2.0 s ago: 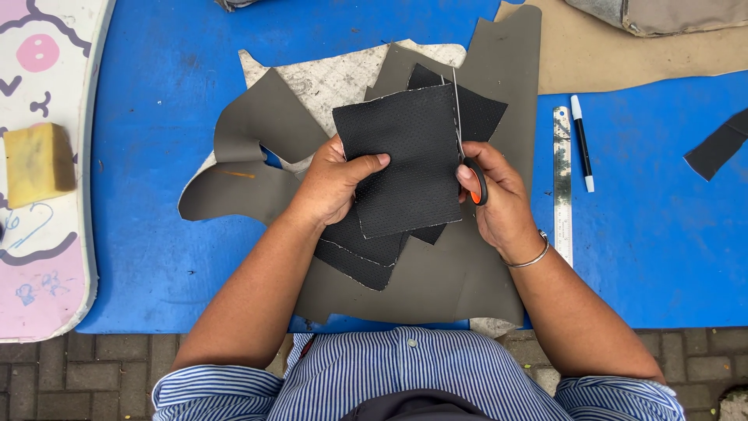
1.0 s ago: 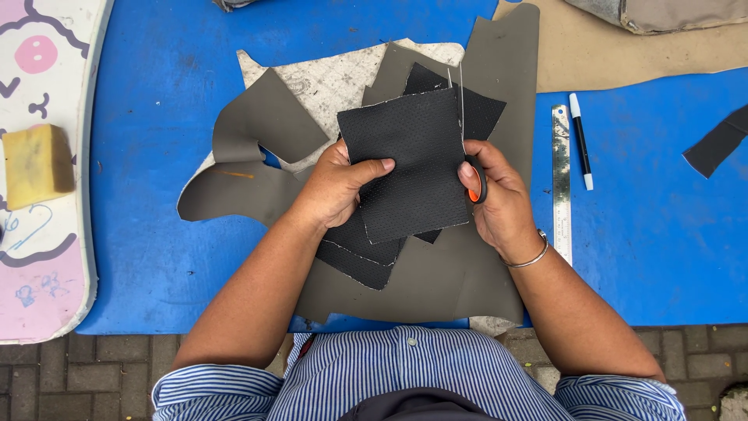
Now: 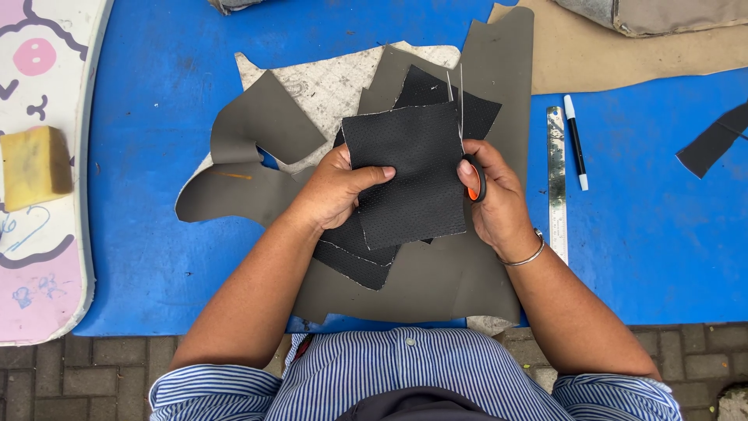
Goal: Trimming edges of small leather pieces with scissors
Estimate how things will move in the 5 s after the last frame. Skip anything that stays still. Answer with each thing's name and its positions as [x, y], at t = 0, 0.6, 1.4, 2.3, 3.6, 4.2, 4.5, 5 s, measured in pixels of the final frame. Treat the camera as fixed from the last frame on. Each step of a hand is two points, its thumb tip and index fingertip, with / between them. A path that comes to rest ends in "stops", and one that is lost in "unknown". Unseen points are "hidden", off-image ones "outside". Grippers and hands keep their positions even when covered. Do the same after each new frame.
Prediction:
scissors with black and orange handles: [464, 152] [462, 155] [438, 178] [434, 173] [459, 142] [454, 142] [451, 143] [463, 140]
black textured leather piece: [409, 174] [406, 177] [361, 200] [363, 217] [369, 126] [324, 117] [316, 129] [316, 129]
black textured leather piece: [353, 243] [353, 243] [353, 243] [353, 243] [353, 243] [353, 243] [353, 243] [381, 214]
left hand: [395, 171]/[392, 150] [394, 172]/[391, 151] [372, 156]/[369, 148] [388, 182]/[386, 174] [368, 137]/[358, 114] [314, 106]/[294, 73] [381, 146]/[382, 116] [398, 149]/[393, 142]
right hand: [457, 162]/[453, 145] [459, 165]/[457, 148] [438, 196]/[430, 173] [435, 201]/[431, 172] [442, 163]/[453, 142] [439, 166]/[445, 144] [437, 167]/[443, 145] [438, 166]/[457, 132]

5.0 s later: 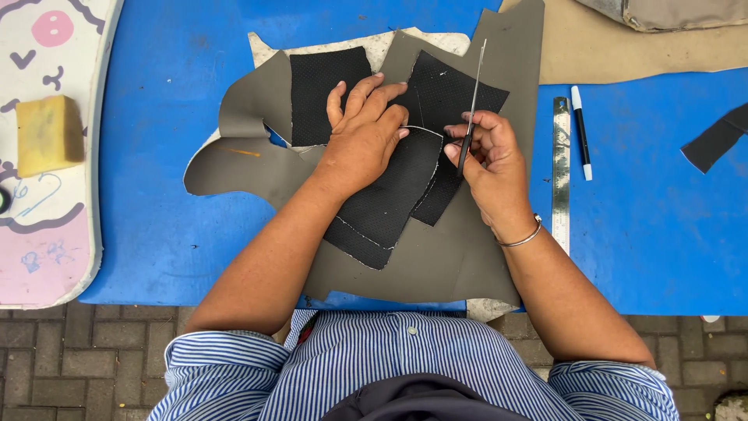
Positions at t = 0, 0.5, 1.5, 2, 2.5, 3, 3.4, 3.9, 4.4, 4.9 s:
scissors with black and orange handles: [471, 122] [509, 123] [452, 144] [470, 131] [481, 132] [488, 133] [527, 108] [541, 102] [537, 100] [481, 129]
black textured leather piece: [388, 187] [435, 212] [362, 79] [426, 96] [443, 100] [458, 109] [458, 144] [468, 153] [453, 102] [410, 70]
left hand: [406, 131]/[401, 123] [422, 154]/[409, 86] [358, 106]/[338, 53] [391, 131]/[381, 76] [399, 137]/[394, 85] [404, 147]/[403, 93] [405, 169]/[417, 122] [341, 100]/[422, 108] [387, 126]/[381, 103] [360, 92]/[345, 75]
right hand: [445, 147]/[465, 114] [474, 158]/[510, 122] [450, 165]/[435, 149] [457, 148]/[457, 125] [472, 149]/[471, 129] [470, 148]/[473, 126] [507, 130]/[515, 102] [506, 124]/[520, 103] [494, 127]/[523, 99] [473, 151]/[468, 126]

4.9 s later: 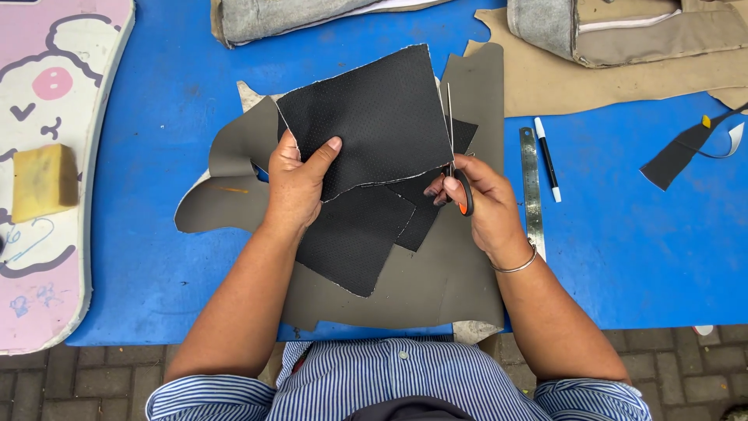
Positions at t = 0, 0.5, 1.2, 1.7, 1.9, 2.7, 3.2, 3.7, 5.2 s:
scissors with black and orange handles: [452, 161] [462, 159] [484, 147] [490, 139] [481, 144] [437, 174] [449, 169] [459, 166] [462, 206]
black textured leather piece: [372, 123] [380, 133] [384, 143] [406, 169] [402, 154] [362, 128] [386, 145] [397, 158] [379, 215]
left hand: [340, 133]/[326, 119] [349, 142]/[337, 127] [351, 147]/[340, 131] [314, 133]/[387, 159] [390, 187]/[393, 151] [367, 155]/[345, 129] [382, 171]/[366, 144] [392, 181]/[379, 151] [373, 197]/[377, 196]
right hand: [446, 181]/[440, 159] [453, 180]/[453, 159] [470, 167]/[471, 147] [461, 167]/[474, 143] [450, 170]/[466, 150] [428, 195]/[426, 176] [436, 184]/[438, 162] [445, 178]/[446, 158] [460, 222]/[451, 203]

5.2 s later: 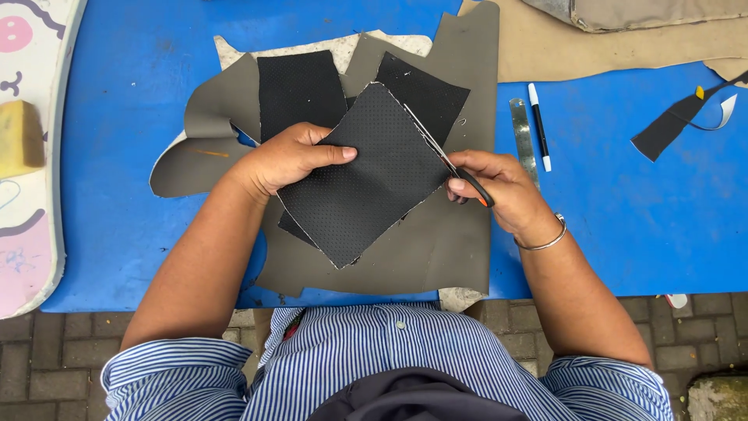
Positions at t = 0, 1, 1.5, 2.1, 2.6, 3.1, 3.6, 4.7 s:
scissors with black and orange handles: [451, 167] [447, 137] [463, 106] [456, 105] [438, 118] [439, 117] [444, 119] [462, 119]
black textured leather piece: [366, 175] [373, 185] [403, 139] [365, 97] [363, 105] [365, 107] [368, 117] [368, 147]
left hand: [360, 156]/[364, 156] [373, 164]/[377, 164] [283, 116]/[375, 117] [342, 105]/[330, 88] [340, 112]/[329, 96] [342, 115]/[332, 100] [346, 120]/[336, 102] [340, 139]/[337, 124]
right hand: [449, 183]/[440, 164] [430, 166]/[430, 132] [435, 129]/[446, 109] [440, 120]/[446, 93] [427, 135]/[430, 108] [426, 137]/[428, 115] [431, 138]/[434, 115] [461, 146]/[454, 124]

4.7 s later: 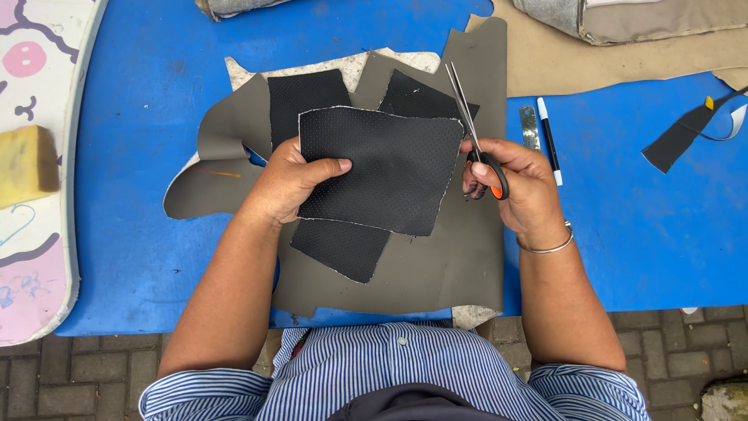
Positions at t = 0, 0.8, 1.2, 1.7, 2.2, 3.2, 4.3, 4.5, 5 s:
scissors with black and orange handles: [476, 143] [457, 184] [451, 184] [452, 161] [442, 131] [422, 160] [417, 163] stops
black textured leather piece: [381, 170] [375, 195] [371, 194] [361, 201] [381, 153] [329, 104] [314, 94] stops
left hand: [353, 163]/[349, 147] [353, 161]/[359, 163] [350, 161]/[360, 167] [357, 187]/[371, 182] [268, 113]/[372, 115] [318, 112]/[314, 105] [308, 107]/[302, 101] stops
right hand: [475, 169]/[467, 146] [466, 206]/[452, 180] [458, 208]/[447, 181] [450, 191]/[435, 159] [420, 159]/[430, 129] [420, 179]/[409, 156] [420, 183]/[401, 163] [422, 182]/[404, 163] [419, 185]/[406, 169]

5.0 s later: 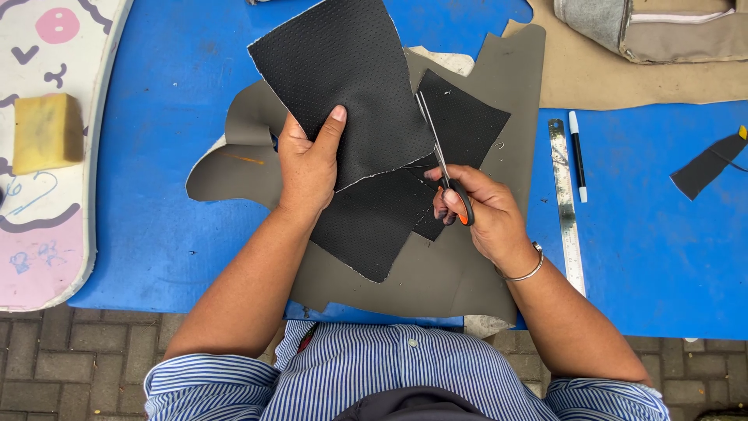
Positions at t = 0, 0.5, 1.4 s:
scissors with black and orange handles: [444, 168] [443, 171] [459, 162]
black textured leather piece: [344, 89] [349, 92] [391, 121]
left hand: [338, 101]/[332, 94] [343, 103]/[336, 96] [379, 130]/[372, 119]
right hand: [446, 191]/[433, 173] [447, 193]/[428, 174] [450, 178]/[445, 159]

